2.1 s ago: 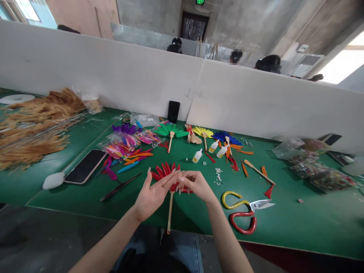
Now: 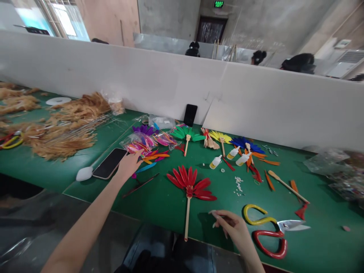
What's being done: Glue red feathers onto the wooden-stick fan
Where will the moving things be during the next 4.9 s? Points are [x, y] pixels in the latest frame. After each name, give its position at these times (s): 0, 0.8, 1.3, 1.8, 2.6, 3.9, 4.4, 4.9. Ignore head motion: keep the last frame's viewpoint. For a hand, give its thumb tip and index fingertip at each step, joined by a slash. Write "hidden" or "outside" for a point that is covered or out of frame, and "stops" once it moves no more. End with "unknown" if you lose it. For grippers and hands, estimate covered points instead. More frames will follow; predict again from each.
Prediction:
red feather: hidden hidden hidden [152, 150] [153, 158] [116, 172] [171, 186] [172, 193]
bunch of orange feathers: [150, 159] [155, 157] [158, 160] [155, 159] [164, 160] [154, 162] stops
left hand: [142, 160]/[144, 152] [157, 156]/[156, 156] [156, 153]/[154, 153] [155, 155]/[159, 149] [156, 162]/[159, 153] [114, 162]/[115, 158] [162, 183]/[166, 185] [185, 194]/[180, 199]
right hand: [216, 215]/[212, 214] [212, 214]/[212, 223] [213, 214]/[212, 222] [216, 216]/[220, 233] [160, 159]/[164, 174] [154, 149]/[160, 161] [174, 154]/[175, 178] [194, 168]/[189, 192]

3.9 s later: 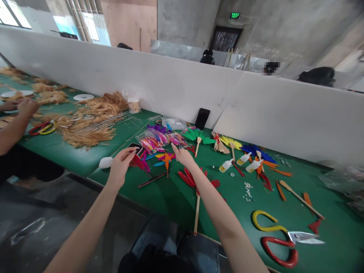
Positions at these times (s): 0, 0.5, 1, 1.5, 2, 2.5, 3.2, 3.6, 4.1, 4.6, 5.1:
red feather: [137, 162] [188, 179] [189, 185] [190, 191] [208, 206] hidden hidden hidden [192, 183] stops
left hand: [137, 153]/[136, 149] [180, 175]/[182, 178] [201, 186]/[195, 192] [204, 190]/[197, 197] [221, 218]/[208, 213] [202, 183]/[197, 190] [202, 201]/[205, 190] [201, 198]/[203, 186] [202, 180]/[203, 175] [204, 183]/[205, 179] [203, 183]/[203, 180]
right hand: [170, 145]/[175, 157] [195, 149]/[193, 171] [212, 163]/[205, 184] [225, 181]/[216, 199] [219, 211]/[219, 227] [242, 257]/[240, 264] [234, 198]/[231, 201] [238, 199]/[237, 212] [235, 198]/[227, 201] [232, 201]/[226, 199] [230, 203]/[226, 200]

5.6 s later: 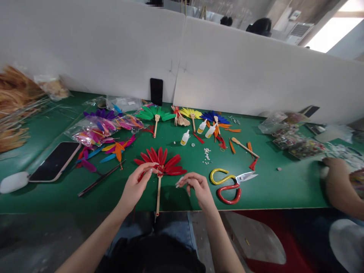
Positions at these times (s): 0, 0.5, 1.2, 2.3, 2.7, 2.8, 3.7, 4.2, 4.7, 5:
red feather: [141, 176] [145, 178] hidden hidden [146, 190] [152, 182] [168, 150] [168, 152] [170, 154] [171, 155]
left hand: [152, 170]/[155, 165] [156, 171]/[160, 167] [143, 162]/[145, 158] [148, 160]/[153, 157] [154, 163]/[156, 154] [157, 167]/[158, 156] [173, 157]/[164, 159] [173, 158]/[163, 157] [173, 157]/[167, 158] [172, 158]/[169, 156]
right hand: [186, 178]/[182, 181] [181, 179]/[179, 181] [183, 184]/[180, 183] [160, 204]/[160, 189] [139, 204]/[149, 210] [144, 196]/[153, 203] [156, 190]/[162, 173] [155, 190]/[167, 166] [154, 191]/[163, 167] [153, 191]/[162, 166]

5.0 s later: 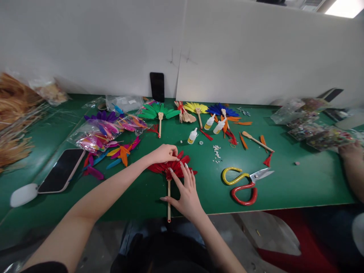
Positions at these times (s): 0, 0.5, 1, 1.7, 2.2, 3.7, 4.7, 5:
left hand: [181, 160]/[176, 158] [161, 147]/[165, 147] [170, 200]/[168, 174] [175, 205]/[173, 179] unknown
right hand: [163, 196]/[171, 170] [163, 199]/[170, 168] [184, 177]/[189, 160] [191, 174]/[195, 159] [193, 174]/[194, 162] [188, 178]/[191, 178] [189, 170]/[193, 164] [189, 170]/[192, 161]

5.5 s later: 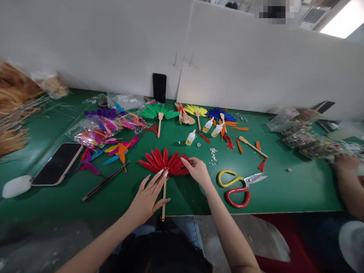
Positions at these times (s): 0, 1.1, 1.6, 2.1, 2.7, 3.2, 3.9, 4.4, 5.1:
right hand: [182, 160]/[185, 163] [180, 161]/[182, 159] [181, 162]/[184, 152] [181, 161]/[184, 152] [186, 169]/[187, 161] [187, 172]/[187, 161] [186, 170]/[188, 160] [186, 168]/[187, 159] [181, 161]/[183, 166]

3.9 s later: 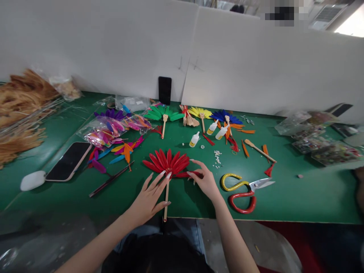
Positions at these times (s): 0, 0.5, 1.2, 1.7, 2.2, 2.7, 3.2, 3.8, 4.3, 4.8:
right hand: [189, 172]/[191, 161] [189, 169]/[190, 160] [184, 162]/[186, 167] [182, 162]/[184, 167] [183, 163]/[184, 165] [183, 163]/[184, 165] [184, 161]/[184, 164] [186, 162]/[187, 163] [186, 173]/[187, 165] [187, 175]/[188, 167]

